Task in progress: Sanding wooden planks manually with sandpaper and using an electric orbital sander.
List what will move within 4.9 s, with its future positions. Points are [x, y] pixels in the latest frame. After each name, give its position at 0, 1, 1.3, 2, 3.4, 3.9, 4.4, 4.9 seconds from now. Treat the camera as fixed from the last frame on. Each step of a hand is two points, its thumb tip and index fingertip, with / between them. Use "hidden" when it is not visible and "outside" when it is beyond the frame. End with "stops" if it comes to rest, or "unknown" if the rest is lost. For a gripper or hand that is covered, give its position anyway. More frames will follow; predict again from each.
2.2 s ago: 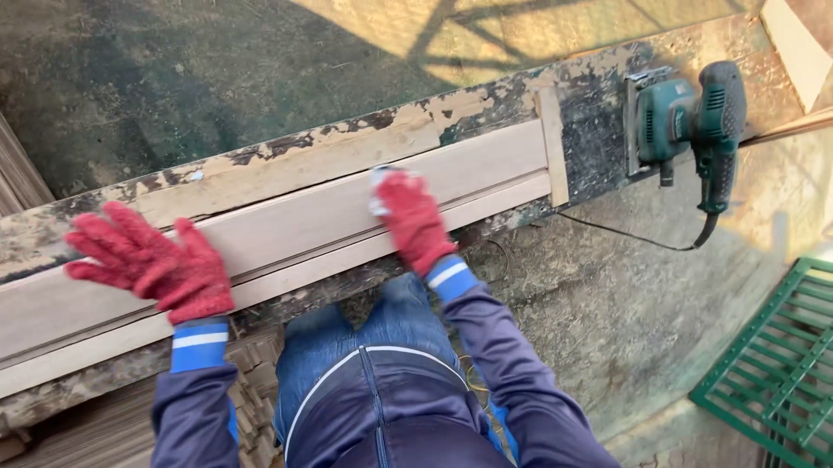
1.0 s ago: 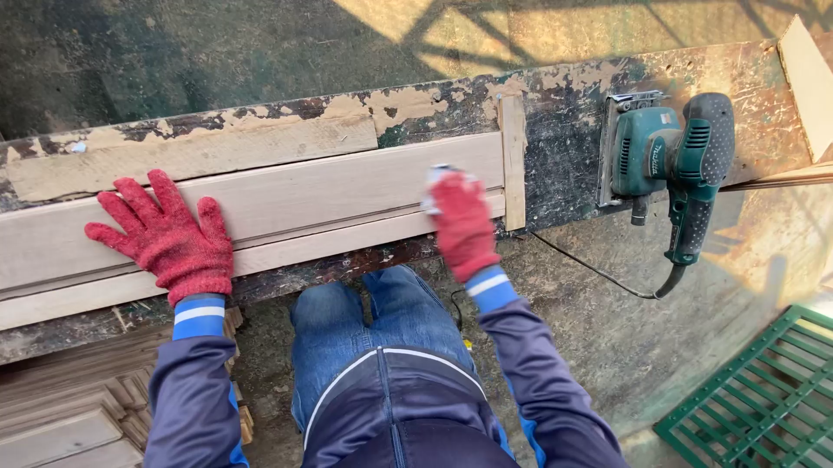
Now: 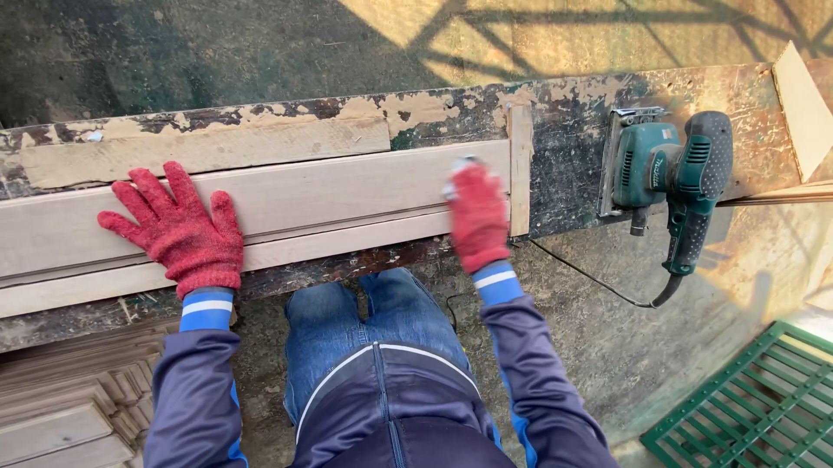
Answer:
long pale wooden plank: [85, 231] [94, 229] [90, 231] [149, 229] outside outside outside outside
folded piece of sandpaper: [462, 178] [421, 197] [402, 203] [283, 209] outside outside outside outside
left hand: [226, 192]/[171, 157] [226, 192]/[170, 159] [225, 192]/[170, 156] [215, 198]/[167, 170] outside outside outside outside
right hand: [450, 192]/[449, 180] [416, 216]/[415, 188] [394, 225]/[391, 204] [290, 245]/[276, 216] outside outside outside outside

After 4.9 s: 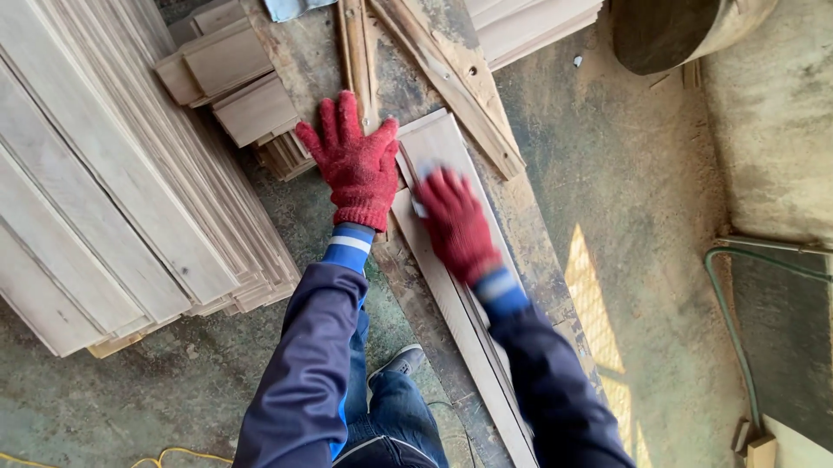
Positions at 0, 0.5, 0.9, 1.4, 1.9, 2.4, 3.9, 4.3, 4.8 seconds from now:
long pale wooden plank: [514, 331] [526, 357] [511, 326] [515, 320] [514, 319] [514, 325] [524, 340] [527, 347] [527, 339]
folded piece of sandpaper: [427, 189] [519, 378] [441, 171] [441, 141] [429, 133] [411, 149] [488, 320] [447, 231] [467, 224]
left hand: [394, 144]/[391, 121] [396, 146]/[395, 131] [393, 149]/[389, 133] stops
right hand: [410, 216]/[413, 181] [497, 392]/[507, 365] [415, 189]/[431, 173] [418, 170]/[434, 144] [404, 166]/[420, 143] [389, 174]/[399, 153] [462, 335]/[478, 305] [428, 260]/[442, 229] [441, 245]/[460, 218]

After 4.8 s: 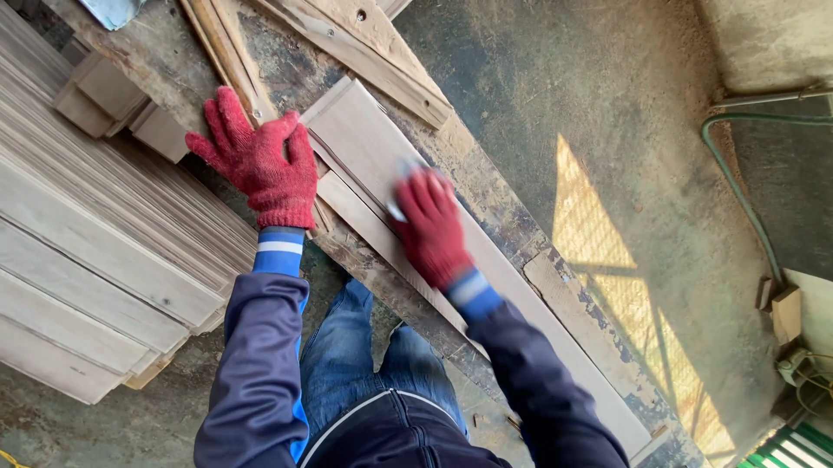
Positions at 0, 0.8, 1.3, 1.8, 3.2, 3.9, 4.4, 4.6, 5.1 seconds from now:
long pale wooden plank: [495, 286] [500, 285] [503, 290] [490, 292] [507, 298] [495, 288] [495, 294] [494, 294] [467, 277]
folded piece of sandpaper: [407, 186] [497, 262] [512, 287] [383, 166] [480, 299] [482, 273] [565, 361] [573, 366] [527, 330]
left hand: [302, 122]/[295, 118] [296, 121]/[293, 118] [286, 127]/[286, 121] [285, 125]/[284, 121] [432, 197]/[399, 154] [412, 193]/[380, 156] [404, 188]/[379, 153] [409, 193]/[380, 156] [365, 187]/[357, 171]
right hand: [389, 214]/[396, 183] [470, 283]/[495, 258] [491, 301]/[513, 278] [361, 202]/[387, 164] [469, 320]/[477, 294] [466, 301]/[470, 268] [547, 381]/[557, 356] [549, 378]/[565, 357] [511, 349]/[530, 327]

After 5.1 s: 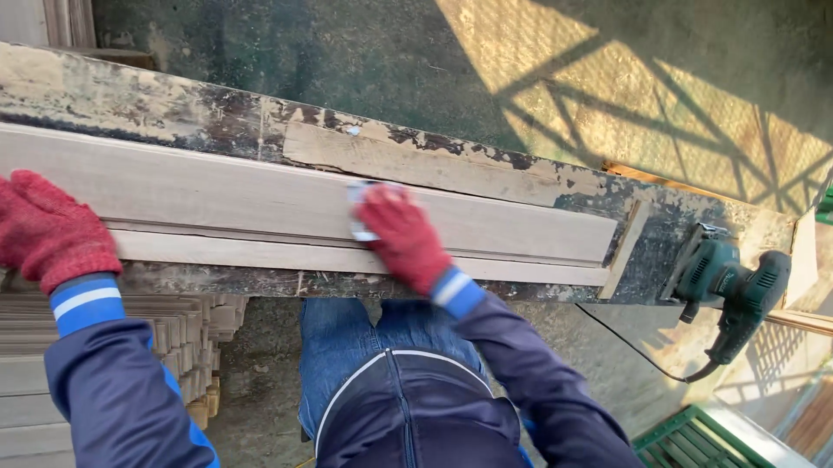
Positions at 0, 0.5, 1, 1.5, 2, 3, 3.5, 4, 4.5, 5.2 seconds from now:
long pale wooden plank: [254, 198] [256, 194] [274, 205] [287, 210] [291, 207] [291, 206] [275, 200] [274, 201] [281, 208] [326, 214]
folded piece of sandpaper: [368, 208] [418, 194] [609, 243] [598, 259] [611, 253] [602, 254] [550, 241] [513, 242] [483, 234] [555, 247]
left hand: [41, 185]/[11, 174] [166, 200]/[92, 188] [169, 210]/[105, 202] [371, 195]/[328, 151] [373, 193]/[330, 151] [361, 194]/[304, 164] [359, 193]/[305, 161] [362, 235]/[295, 219] [366, 351]/[324, 350] [484, 272]/[443, 242]
right hand: [370, 237]/[360, 204] [393, 218]/[406, 185] [561, 246]/[580, 228] [553, 266]/[568, 247] [563, 259]/[581, 239] [574, 273]/[568, 245] [542, 261]/[525, 237] [502, 258]/[494, 236] [465, 242]/[464, 219] [523, 257]/[525, 234]

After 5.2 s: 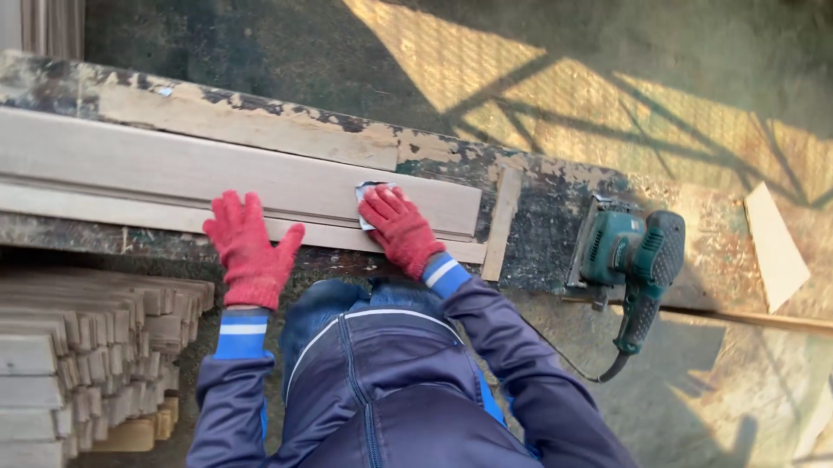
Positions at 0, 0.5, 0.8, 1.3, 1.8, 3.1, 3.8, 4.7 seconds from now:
long pale wooden plank: [117, 162] [169, 169] [158, 182] [160, 193] [157, 218] [107, 242] [40, 206] outside
folded piece of sandpaper: [372, 202] [530, 237] [530, 237] [530, 237] [530, 237] [306, 267] outside outside
left hand: [298, 229]/[250, 197] [318, 211]/[281, 162] [299, 230]/[262, 201] [254, 240]/[248, 230] [253, 248]/[253, 257] [257, 292]/[237, 245] outside outside
right hand: [374, 228]/[368, 201] [499, 243]/[545, 211] [410, 215]/[428, 175] [402, 203]/[420, 207] [446, 209]/[458, 216] [352, 250]/[339, 245] outside outside

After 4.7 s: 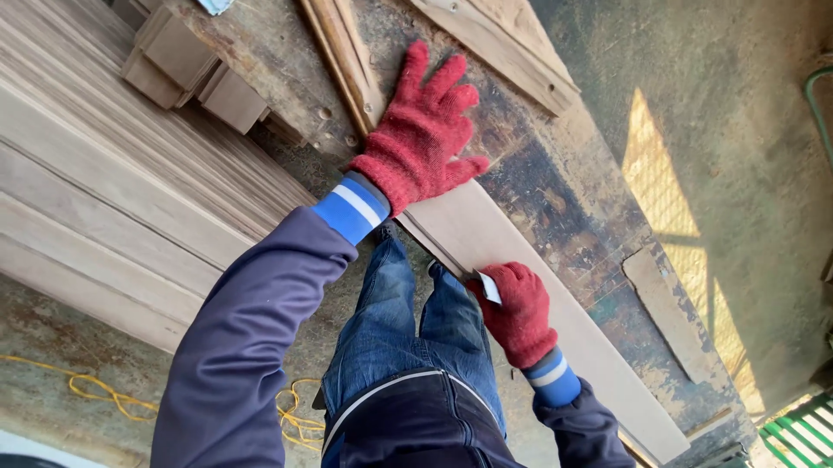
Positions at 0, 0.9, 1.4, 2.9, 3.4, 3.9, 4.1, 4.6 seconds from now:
long pale wooden plank: [553, 309] [547, 308] [557, 320] [563, 326] [556, 309] stops
folded piece of sandpaper: [487, 286] [457, 257] [535, 333] [586, 374] [556, 341] [610, 399] [591, 385] [635, 422]
left hand: [482, 154]/[458, 129] [478, 147]/[462, 133] [480, 160]/[452, 146] [548, 244]/[556, 203] [544, 235]/[560, 198] [624, 320]/[652, 310] [619, 332]/[627, 306] [625, 333]/[623, 303]
right hand: [468, 283]/[478, 269] [431, 253]/[442, 241] [512, 326]/[519, 322] [569, 366]/[575, 366] [546, 343]/[552, 333] [598, 391]/[605, 391] [579, 369]/[588, 377] [621, 411]/[627, 418]

